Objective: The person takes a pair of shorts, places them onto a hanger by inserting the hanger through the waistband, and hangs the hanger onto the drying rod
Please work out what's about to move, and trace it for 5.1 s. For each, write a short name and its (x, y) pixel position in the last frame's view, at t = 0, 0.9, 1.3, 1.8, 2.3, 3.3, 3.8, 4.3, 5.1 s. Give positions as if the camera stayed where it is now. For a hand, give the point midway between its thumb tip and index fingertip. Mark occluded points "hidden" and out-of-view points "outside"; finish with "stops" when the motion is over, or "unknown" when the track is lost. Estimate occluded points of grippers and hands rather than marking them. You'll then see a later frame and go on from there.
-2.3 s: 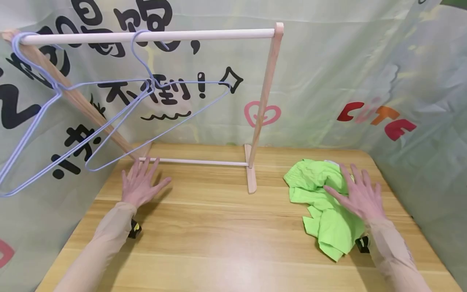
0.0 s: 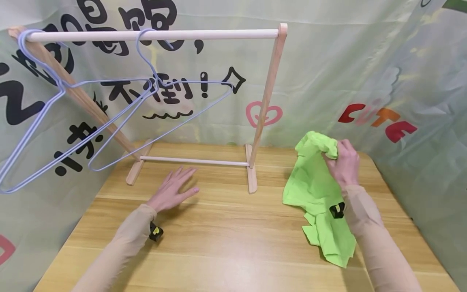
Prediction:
neon green shorts: (320, 191) (287, 171) (285, 183) (283, 183) (271, 188) (259, 189) (255, 190) (250, 192) (246, 189)
left hand: (200, 179) (223, 167) (243, 177) (241, 178) (233, 169) (213, 161) (206, 159) (200, 158) (194, 151)
right hand: (333, 148) (302, 152) (270, 179) (256, 183) (258, 185) (280, 181) (278, 188) (289, 174) (292, 168)

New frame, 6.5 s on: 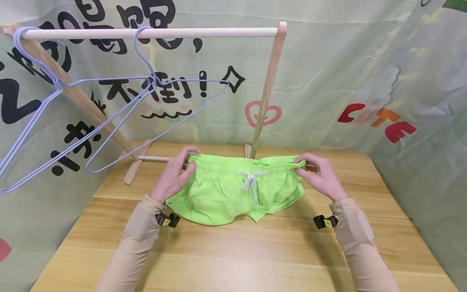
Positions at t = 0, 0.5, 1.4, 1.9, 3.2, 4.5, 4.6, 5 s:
neon green shorts: (239, 188) (238, 198) (238, 202) stops
light blue wire hanger: (155, 87) (155, 87) (155, 87) (155, 87) (155, 87) (158, 86) (158, 84) (153, 76)
left hand: (200, 159) (203, 179) (200, 190) (201, 196) (117, 150) (105, 147) (104, 147) (98, 143)
right hand: (300, 168) (295, 185) (295, 190) (289, 185) stops

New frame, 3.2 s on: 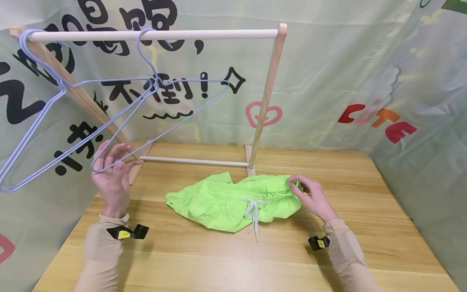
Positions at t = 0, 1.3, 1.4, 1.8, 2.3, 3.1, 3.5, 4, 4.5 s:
light blue wire hanger: (158, 88) (160, 87) (160, 85) (156, 77) (146, 70) (157, 104) (177, 124) (204, 144) (216, 154)
left hand: (119, 150) (108, 147) (107, 147) (101, 143) (92, 142) (92, 160) (110, 166) (137, 172) (148, 174)

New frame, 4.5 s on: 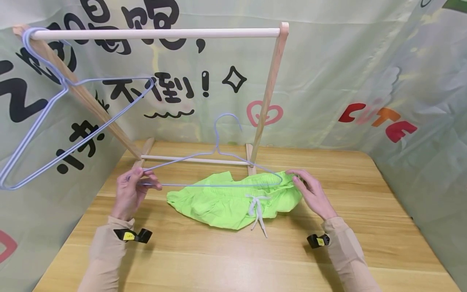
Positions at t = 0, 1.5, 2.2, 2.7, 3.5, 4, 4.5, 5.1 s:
neon green shorts: (236, 200) (238, 202) (237, 202) (239, 201) (242, 201) (245, 202) stops
light blue wire hanger: (217, 152) (236, 158) (247, 160) (253, 159) (258, 153) (271, 157) (282, 156) (291, 158)
left hand: (150, 173) (170, 174) (181, 175) (188, 173) (196, 172) (211, 170) (238, 195) (212, 190)
right hand: (295, 176) (294, 187) (292, 182) (288, 175) (284, 165) (279, 162) (287, 160) (295, 163)

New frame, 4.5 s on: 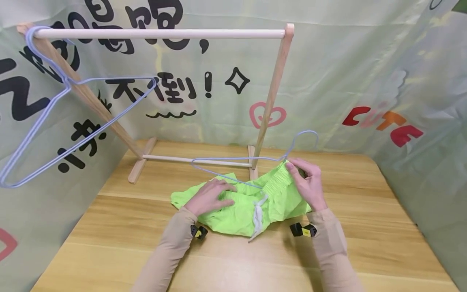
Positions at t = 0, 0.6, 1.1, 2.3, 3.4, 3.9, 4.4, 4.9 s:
neon green shorts: (247, 204) (248, 203) (248, 197) (248, 195) (249, 204) (249, 204) (249, 199) (247, 194)
light blue wire hanger: (285, 159) (294, 161) (296, 162) (292, 166) (272, 172) (264, 168) (253, 157) (255, 150)
left hand: (239, 197) (213, 191) (205, 172) (202, 162) (230, 173) (225, 175) (211, 166) (201, 170)
right hand: (290, 163) (298, 166) (301, 167) (298, 172) (280, 177) (284, 175) (296, 170) (301, 169)

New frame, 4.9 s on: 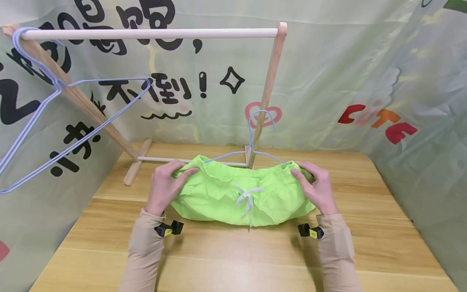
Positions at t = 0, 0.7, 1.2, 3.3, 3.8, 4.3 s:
neon green shorts: (244, 194) (242, 188) (238, 183) hidden (170, 164) hidden
light blue wire hanger: (251, 150) (251, 143) (244, 135) hidden (158, 94) hidden
left hand: (197, 170) (178, 166) (167, 162) unknown
right hand: (297, 168) (313, 163) (320, 159) (315, 158) stops

